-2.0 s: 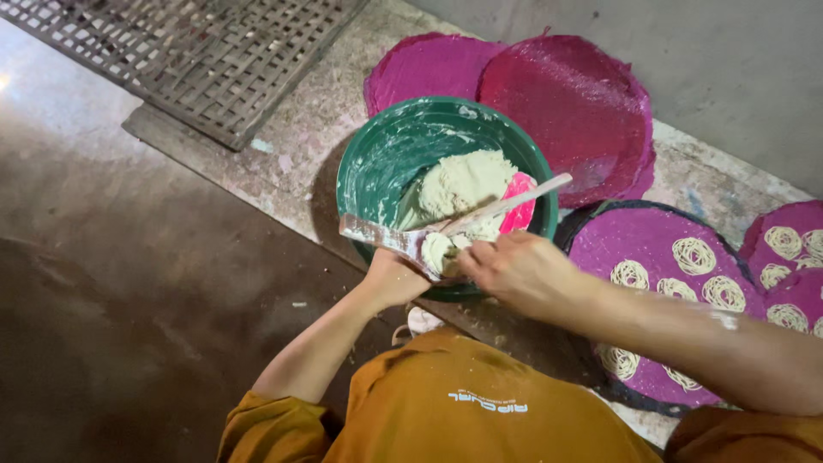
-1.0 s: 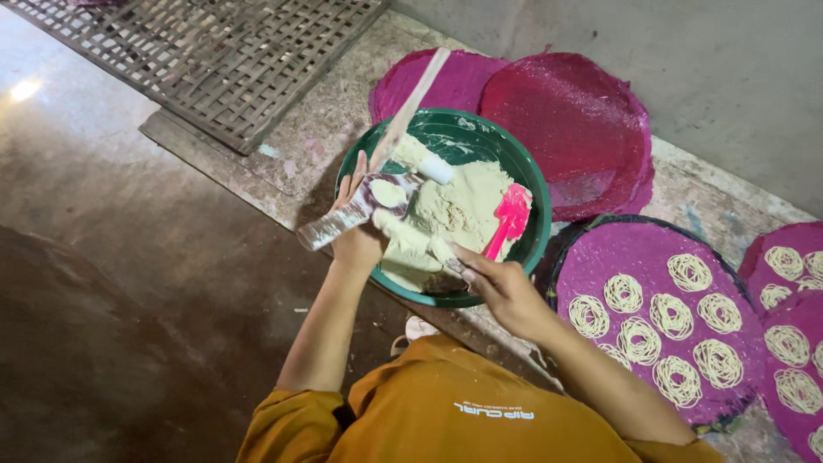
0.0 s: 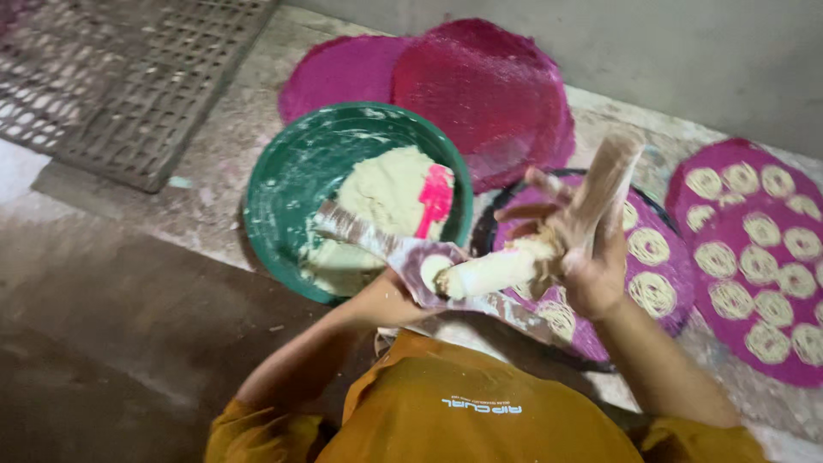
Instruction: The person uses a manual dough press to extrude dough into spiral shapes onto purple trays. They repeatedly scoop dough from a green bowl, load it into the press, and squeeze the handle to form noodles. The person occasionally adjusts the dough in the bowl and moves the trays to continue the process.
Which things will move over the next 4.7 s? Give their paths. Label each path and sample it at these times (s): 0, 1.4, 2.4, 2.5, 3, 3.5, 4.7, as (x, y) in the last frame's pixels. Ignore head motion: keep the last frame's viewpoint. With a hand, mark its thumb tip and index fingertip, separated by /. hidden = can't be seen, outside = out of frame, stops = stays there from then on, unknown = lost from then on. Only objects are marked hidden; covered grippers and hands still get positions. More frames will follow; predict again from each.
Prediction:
wooden dough press: (476, 268) (680, 298) (612, 282) (621, 276) (623, 269) (622, 266) (624, 298)
left hand: (458, 309)/(464, 258) (532, 291)/(509, 265) (541, 208)/(556, 210) (548, 205)/(563, 208) (552, 197)/(566, 202) (551, 257)/(552, 255) (550, 215)/(596, 210)
right hand: (571, 252)/(578, 168) (697, 368)/(674, 331) (655, 307)/(639, 346) (666, 302)/(654, 340) (660, 296)/(654, 324) (667, 296)/(639, 294) (664, 318)/(634, 347)

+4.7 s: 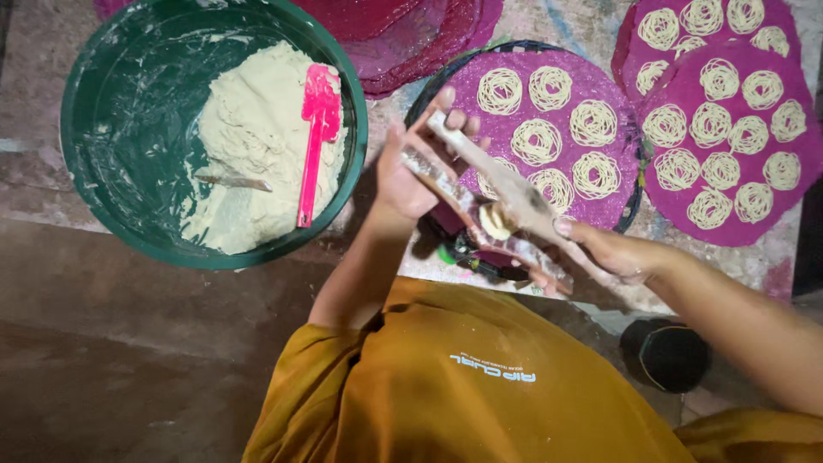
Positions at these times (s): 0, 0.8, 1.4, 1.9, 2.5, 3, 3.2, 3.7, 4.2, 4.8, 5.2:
wooden dough press: (504, 208) (484, 170) (503, 162) (534, 139) (508, 83) (509, 75) (527, 71) (543, 66) (572, 78) (299, 384) (73, 295)
small metal dough knife: (233, 181) (233, 181) (233, 181) (233, 181) (233, 181) (233, 181) (233, 181) (233, 181) (233, 181) (233, 181) (216, 172)
left hand: (386, 116)/(447, 99) (366, 84)/(393, 109) (420, 108)/(454, 130) (433, 195)/(435, 155) outside/(426, 26) outside/(433, 20) outside/(448, 22) (478, 45)/(505, 73) (506, 115)/(512, 61) (305, 378)/(325, 342) (122, 331)/(135, 301)
right hand: (559, 221)/(533, 256) (524, 188)/(531, 218) (543, 182)/(540, 198) (574, 163)/(560, 185) (549, 99)/(552, 130) (550, 87)/(550, 123) (567, 81)/(579, 118) (582, 83)/(583, 114) (592, 126)/(584, 124) (392, 399)/(416, 334) (201, 218)/(182, 198)

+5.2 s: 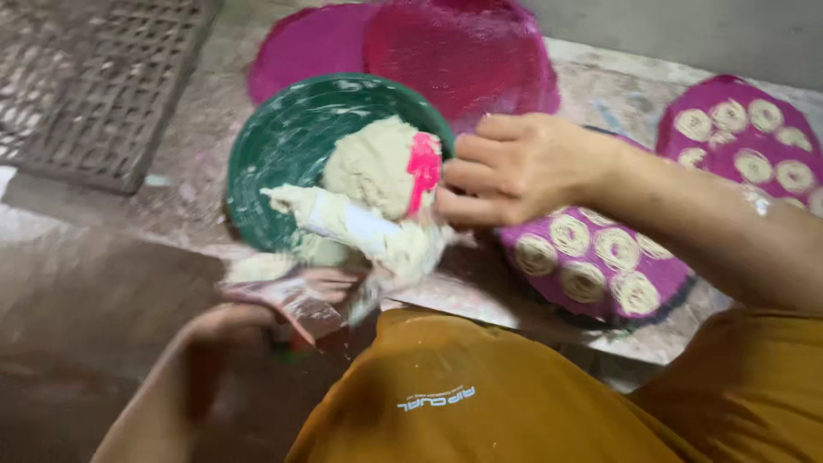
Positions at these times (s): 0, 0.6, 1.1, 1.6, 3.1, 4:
wooden dough press: (328, 264) (215, 201) (211, 207) (210, 204) (277, 196) (237, 182)
small metal dough knife: (333, 212) (318, 202) hidden hidden (320, 204) (339, 177)
left hand: (326, 308)/(333, 287) (246, 202)/(229, 189) (240, 205)/(227, 191) (240, 204)/(228, 191) (286, 216)/(270, 171) (259, 193)/(248, 169)
right hand: (452, 207)/(454, 189) (335, 219)/(334, 213) (326, 216)/(309, 196) (330, 209)/(330, 206) (326, 219)/(296, 193) (336, 186)/(317, 169)

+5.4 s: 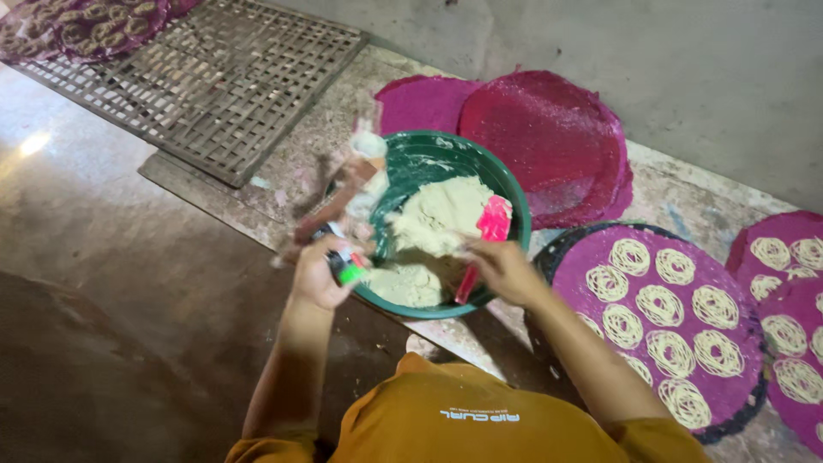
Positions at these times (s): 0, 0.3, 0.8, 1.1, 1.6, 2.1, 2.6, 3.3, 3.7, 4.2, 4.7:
wooden dough press: (341, 212) (430, 237) (633, 358) (678, 358) outside outside outside outside outside (806, 405) (714, 337)
small metal dough knife: (444, 255) (431, 254) (411, 254) stops
dark red round mesh mat: (540, 139) (540, 139) (540, 139) (540, 139) (540, 139) (534, 138) (586, 155) (643, 227) (656, 310) (667, 314) (686, 307)
left hand: (343, 244)/(355, 226) (415, 281)/(427, 270) (633, 390)/(629, 363) (667, 391)/(670, 373) (619, 200)/(620, 181) (587, 162)/(580, 156) (654, 144)/(651, 135) (705, 273)/(691, 267) (709, 405)/(733, 380) (742, 324)/(750, 317) (641, 254)/(658, 244)
right hand: (473, 259)/(459, 246) (499, 248)/(503, 190) (706, 411)/(706, 393) (726, 401)/(764, 333) outside/(820, 457) outside outside outside outside outside/(774, 433) (774, 371)/(718, 394)

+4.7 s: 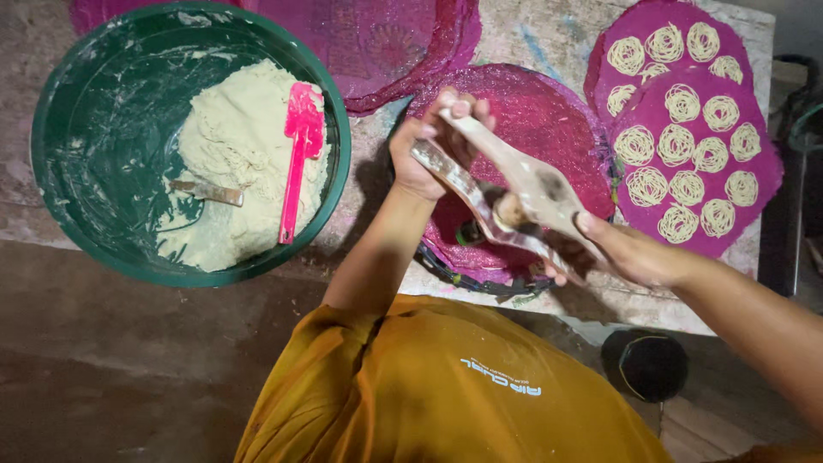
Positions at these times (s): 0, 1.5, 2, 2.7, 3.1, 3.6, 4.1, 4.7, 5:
wooden dough press: (525, 199) (514, 170) (494, 191) (475, 107) (485, 102) (490, 99) (491, 111) (481, 70) (470, 58)
left hand: (431, 125)/(447, 105) (427, 158)/(433, 152) (365, 104)/(429, 86) (359, 32)/(388, 51) (365, 27)/(392, 45) (409, 75)/(441, 100) (374, 49)/(427, 29) outside/(396, 11) outside
right hand: (582, 217)/(545, 246) (555, 200)/(534, 212) (552, 199)/(525, 225) (519, 128)/(526, 163) (526, 123)/(532, 153) (529, 122)/(523, 148) (547, 124)/(534, 165) (522, 83)/(528, 121) (511, 75)/(512, 109)

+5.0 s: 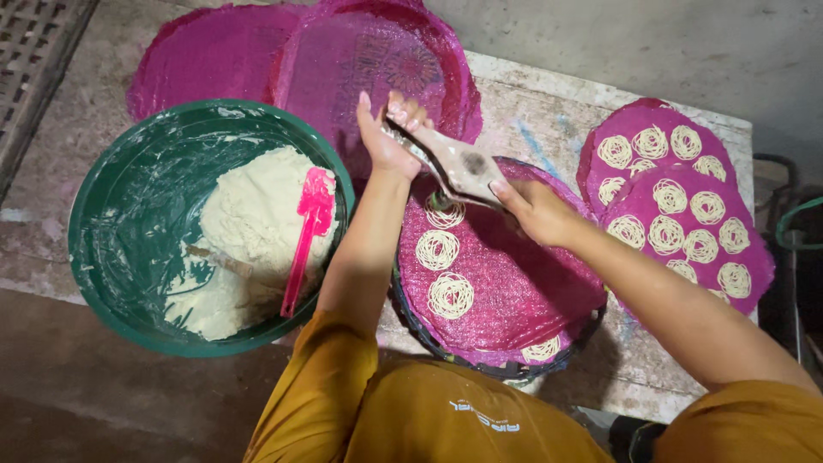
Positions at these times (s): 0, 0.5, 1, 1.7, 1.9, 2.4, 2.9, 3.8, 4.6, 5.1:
wooden dough press: (463, 168) (486, 161) (518, 143) (510, 162) (524, 151) (538, 145) (562, 144) (412, 444) (129, 334) (56, 266)
small metal dough knife: (221, 260) (221, 260) (221, 260) (221, 260) (221, 260) (221, 260) (221, 260) (221, 260) (205, 252) (195, 247)
left hand: (364, 88)/(392, 113) (422, 104)/(468, 119) (445, 176)/(434, 157) (456, 79)/(457, 104) (465, 76)/(467, 99) (479, 67)/(485, 89) (501, 131)/(510, 149) (405, 437)/(427, 392) (118, 397)/(152, 393) (93, 270)/(82, 258)
right hand: (499, 185)/(502, 210) (522, 179)/(528, 205) (547, 172)/(541, 196) (541, 175)/(539, 185) (558, 166)/(562, 185) (570, 164)/(574, 186) (588, 166)/(570, 179) (500, 423)/(506, 368) (152, 244)/(107, 244) (183, 270)/(189, 262)

